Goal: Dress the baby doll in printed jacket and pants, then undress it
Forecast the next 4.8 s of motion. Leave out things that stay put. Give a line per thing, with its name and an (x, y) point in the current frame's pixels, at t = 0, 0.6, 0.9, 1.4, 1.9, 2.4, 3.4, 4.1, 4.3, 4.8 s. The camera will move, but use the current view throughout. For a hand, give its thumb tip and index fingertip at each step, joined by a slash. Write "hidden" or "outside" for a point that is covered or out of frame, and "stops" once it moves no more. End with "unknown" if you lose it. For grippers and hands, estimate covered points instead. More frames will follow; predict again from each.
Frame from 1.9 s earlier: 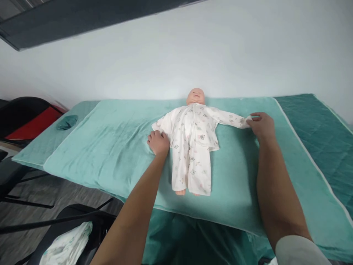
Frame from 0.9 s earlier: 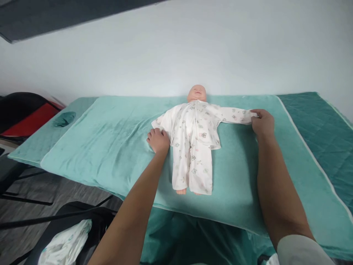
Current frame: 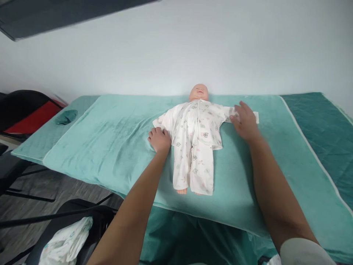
left hand: (164, 131)/(163, 131) (161, 130)/(161, 132) (175, 121)/(175, 125) (179, 108)/(185, 112) (190, 97)/(193, 94) (192, 100)/(195, 99) stops
right hand: (231, 117)/(233, 107) (225, 119)/(225, 110) (225, 118)/(226, 109) (223, 117)/(222, 110) (201, 98)/(202, 106) (198, 102)/(199, 105) (198, 101)/(195, 101) stops

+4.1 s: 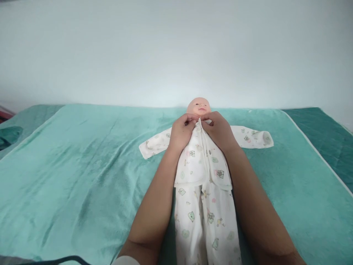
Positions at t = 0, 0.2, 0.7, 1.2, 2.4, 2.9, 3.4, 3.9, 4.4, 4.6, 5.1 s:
left hand: (195, 122)/(200, 120) (196, 121)/(199, 120) (195, 122)/(202, 120) (191, 123)/(200, 124) (189, 123)/(198, 123) (190, 122)/(199, 123) (190, 122)/(200, 121) (189, 123)/(199, 122) (193, 136)/(200, 129) (198, 138)/(205, 133) (198, 137)/(204, 134)
right hand: (203, 123)/(200, 122) (203, 123)/(200, 121) (202, 124)/(200, 122) (206, 123)/(201, 121) (212, 124)/(201, 124) (212, 123)/(204, 122) (214, 123)/(204, 124) (211, 125)/(202, 126) (207, 152)/(206, 138) (207, 152)/(201, 143) (210, 149)/(202, 138)

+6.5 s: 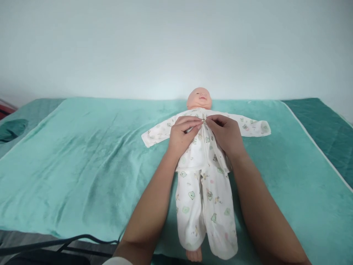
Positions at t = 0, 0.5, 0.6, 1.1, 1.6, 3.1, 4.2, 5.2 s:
left hand: (201, 126)/(205, 124) (199, 126)/(202, 123) (199, 126)/(202, 123) (199, 125)/(201, 123) (199, 124)/(199, 122) (202, 125)/(201, 126) (197, 124)/(199, 124) (202, 136)/(201, 140)
right hand: (207, 120)/(204, 123) (204, 126)/(204, 125) (203, 127)/(204, 125) (202, 130)/(203, 125) (200, 130)/(201, 122) (207, 125)/(204, 125) (207, 126)/(207, 126) (209, 148)/(215, 149)

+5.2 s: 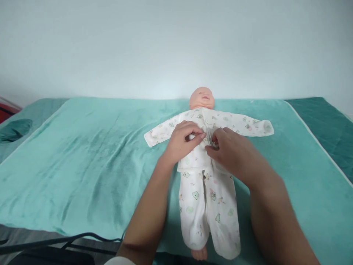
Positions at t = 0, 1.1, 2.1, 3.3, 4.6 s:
left hand: (205, 135)/(204, 139) (209, 138)/(206, 139) (206, 138)/(205, 136) (204, 138)/(201, 137) (158, 144)/(150, 132)
right hand: (212, 148)/(219, 149) (210, 135)/(222, 148) (206, 129)/(210, 138) (205, 136)/(204, 136) (260, 136)/(265, 128)

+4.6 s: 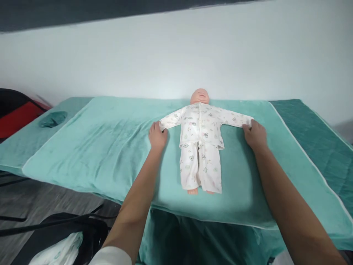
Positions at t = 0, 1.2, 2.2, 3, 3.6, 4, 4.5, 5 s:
left hand: (165, 130)/(159, 122) (157, 129)/(155, 119) (170, 141)/(168, 133) stops
right hand: (244, 126)/(249, 120) (246, 127)/(247, 119) (202, 193)/(197, 185) (195, 197)/(187, 186) (197, 197)/(195, 198) (212, 194)/(214, 191) (217, 202)/(213, 203) (206, 196)/(200, 186)

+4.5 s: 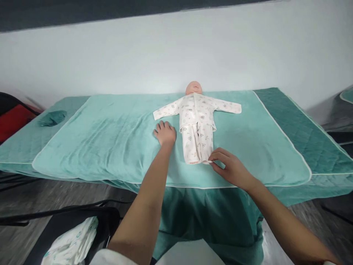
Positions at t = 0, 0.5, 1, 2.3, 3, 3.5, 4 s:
left hand: (169, 127)/(168, 123) (169, 127)/(168, 123) (169, 127)/(168, 123) (167, 124)/(166, 122) (166, 121)/(165, 120) (166, 121)/(164, 116) (166, 121)/(164, 116)
right hand: (212, 162)/(210, 163) (204, 160)/(199, 154) (204, 133)/(200, 126) (189, 124)/(193, 126) (201, 110)/(198, 114) (227, 109)/(229, 106) (233, 109)/(235, 108)

